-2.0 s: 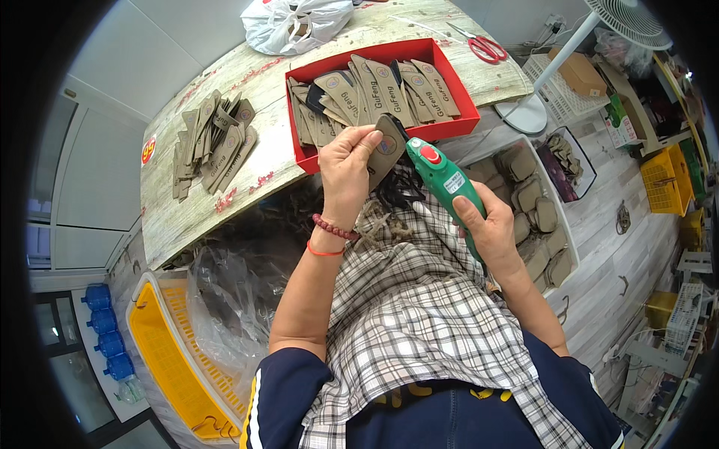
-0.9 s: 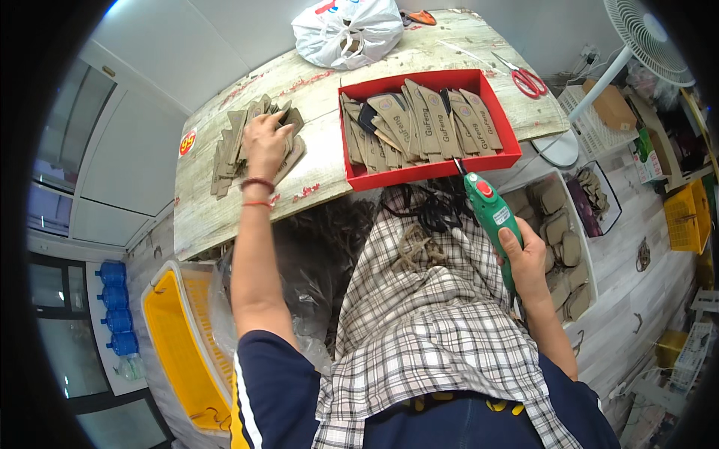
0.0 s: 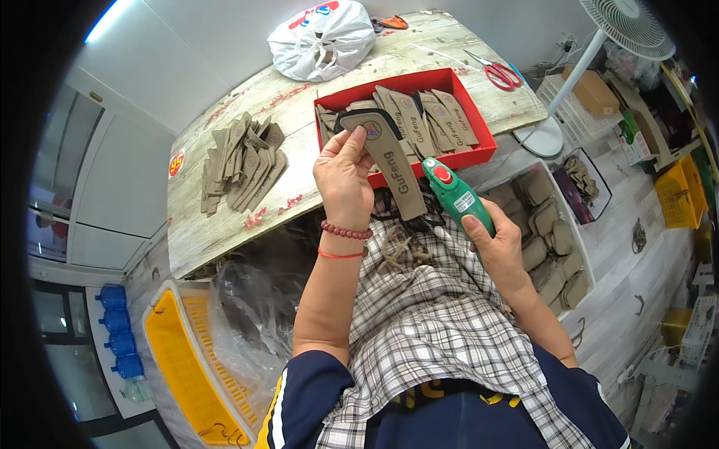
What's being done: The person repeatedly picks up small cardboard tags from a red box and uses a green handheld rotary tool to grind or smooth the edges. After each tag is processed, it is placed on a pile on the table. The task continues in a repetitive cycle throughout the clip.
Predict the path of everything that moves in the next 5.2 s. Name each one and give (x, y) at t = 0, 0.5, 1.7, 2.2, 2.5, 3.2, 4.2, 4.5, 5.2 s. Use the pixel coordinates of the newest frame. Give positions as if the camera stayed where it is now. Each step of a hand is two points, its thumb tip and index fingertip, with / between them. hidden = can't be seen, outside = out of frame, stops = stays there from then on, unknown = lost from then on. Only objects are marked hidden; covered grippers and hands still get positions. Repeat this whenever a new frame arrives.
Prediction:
tan GuFeng tag: (390, 159) (422, 176) (403, 188) (392, 185) (300, 154) (261, 175) stops
tan GuFeng tag: hidden hidden hidden hidden hidden (369, 126) (419, 186) (406, 193) (397, 197)
left hand: (357, 128)/(357, 128) (399, 154)/(401, 153) (408, 170)/(408, 168) (401, 166)/(400, 166) (305, 136)/(309, 141) (360, 114)/(353, 109) (395, 159)/(397, 158) (397, 162)/(399, 160) (403, 173)/(404, 171)

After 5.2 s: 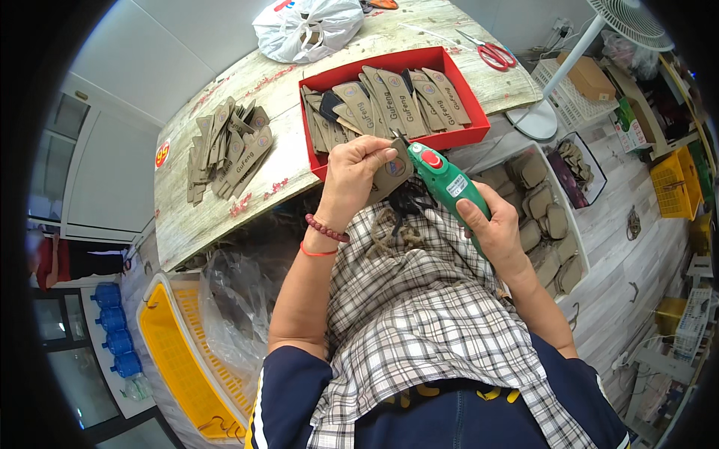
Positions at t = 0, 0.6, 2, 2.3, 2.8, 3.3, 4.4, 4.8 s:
tan GuFeng tag: (384, 177) (242, 170) (242, 170) (242, 170) (242, 170) (242, 170) hidden hidden
tan GuFeng tag: hidden hidden (414, 161) (407, 171) (391, 168) (387, 170) (241, 166) (241, 166)
left hand: (392, 153)/(393, 150) (310, 103)/(292, 87) (389, 137)/(388, 136) (391, 143)/(389, 140) (392, 142)/(393, 137) (396, 151)/(398, 149) (353, 123)/(341, 99) (343, 109)/(338, 104)

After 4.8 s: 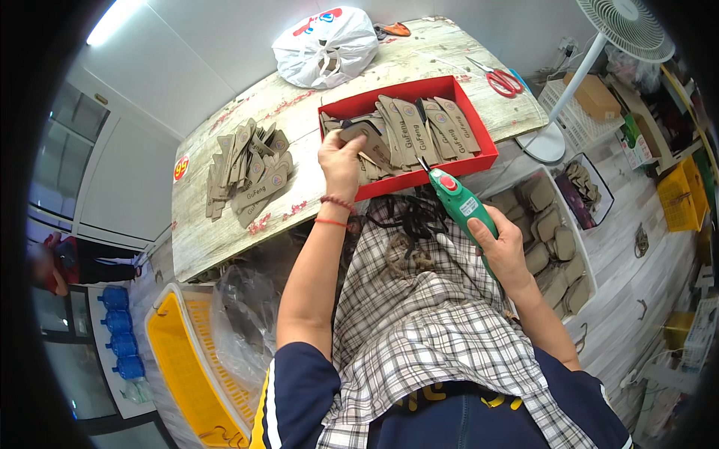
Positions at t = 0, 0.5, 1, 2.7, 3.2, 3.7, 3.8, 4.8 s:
tan GuFeng tag: (370, 145) (409, 170) (429, 194) (394, 193) (265, 179) (260, 189) stops
tan GuFeng tag: hidden hidden (367, 145) (367, 145) (367, 145) (376, 155) (348, 137) (426, 188)
left hand: (362, 136)/(356, 131) (386, 148)/(387, 147) (413, 169)/(416, 169) (402, 183)/(397, 181) (285, 148)/(282, 153) (372, 127)/(338, 126) (345, 125)/(335, 125) (409, 163)/(411, 166)

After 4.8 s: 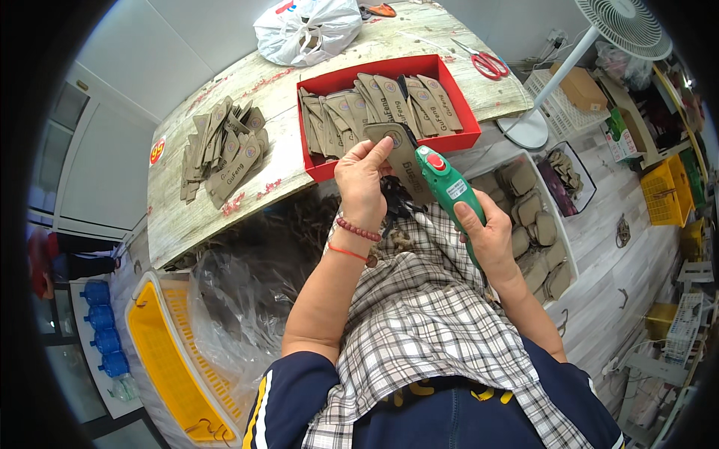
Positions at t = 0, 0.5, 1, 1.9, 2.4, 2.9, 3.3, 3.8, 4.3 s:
tan GuFeng tag: (404, 163) (389, 169) (386, 177) (230, 171) stops
tan GuFeng tag: hidden hidden hidden hidden (349, 116) (391, 152) (408, 170) (380, 164) (383, 175)
left hand: (387, 139)/(389, 141) (383, 141)/(388, 141) (391, 152)/(394, 153) (357, 113)/(345, 91) (328, 97)/(323, 95) (361, 122)/(363, 120) (384, 137)/(385, 138) (382, 130)/(385, 127) (396, 152)/(397, 150)

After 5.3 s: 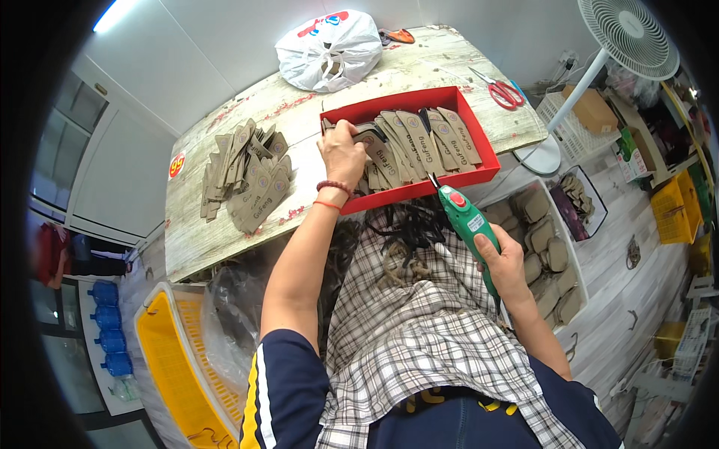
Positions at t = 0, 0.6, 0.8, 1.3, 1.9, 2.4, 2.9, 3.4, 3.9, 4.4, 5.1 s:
tan GuFeng tag: (377, 152) (413, 179) (428, 190) (428, 210) (403, 217) (267, 192) (263, 199) stops
tan GuFeng tag: hidden hidden hidden hidden hidden hidden (376, 150) (404, 175) (425, 194) (407, 214) (402, 217)
left hand: (366, 144)/(354, 130) (385, 149)/(387, 149) (401, 157)/(403, 158) (417, 174)/(419, 177) (424, 187)/(422, 188) (281, 159)/(275, 148) (366, 138)/(356, 127) (375, 144)/(375, 144) (406, 164)/(405, 169) (408, 178)/(410, 183) (415, 200)/(408, 200)

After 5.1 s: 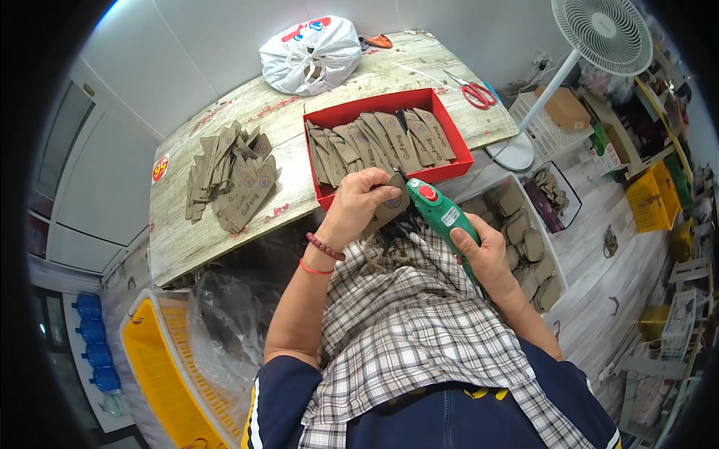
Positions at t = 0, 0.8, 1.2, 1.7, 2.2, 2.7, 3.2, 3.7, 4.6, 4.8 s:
green handheld rotary tool: (444, 216) (462, 210) (452, 217) (453, 216) (432, 194) (446, 202) (449, 201) (446, 208) (448, 210) (455, 210)
tan GuFeng tag: (383, 207) (258, 188) (250, 199) (250, 199) (250, 199) (250, 199) (250, 199) (250, 199) hidden hidden
tan GuFeng tag: hidden hidden hidden (358, 142) (355, 147) (403, 170) (405, 192) (385, 187) (248, 198) (248, 198)
left hand: (394, 192)/(387, 192) (282, 161)/(273, 149) (354, 129)/(353, 133) (338, 125)/(335, 130) (332, 127)/(329, 128) (383, 153)/(377, 153) (392, 167)/(386, 167) (384, 164)/(386, 160) (331, 130)/(314, 135) (331, 124)/(318, 124)
right hand: (452, 231)/(449, 223) (469, 225)/(464, 217) (461, 230)/(458, 226) (460, 228)/(456, 223) (440, 208)/(440, 201) (452, 215)/(450, 209) (456, 213)/(452, 207) (453, 221)/(451, 216) (457, 222)/(453, 217) (462, 221)/(457, 217)

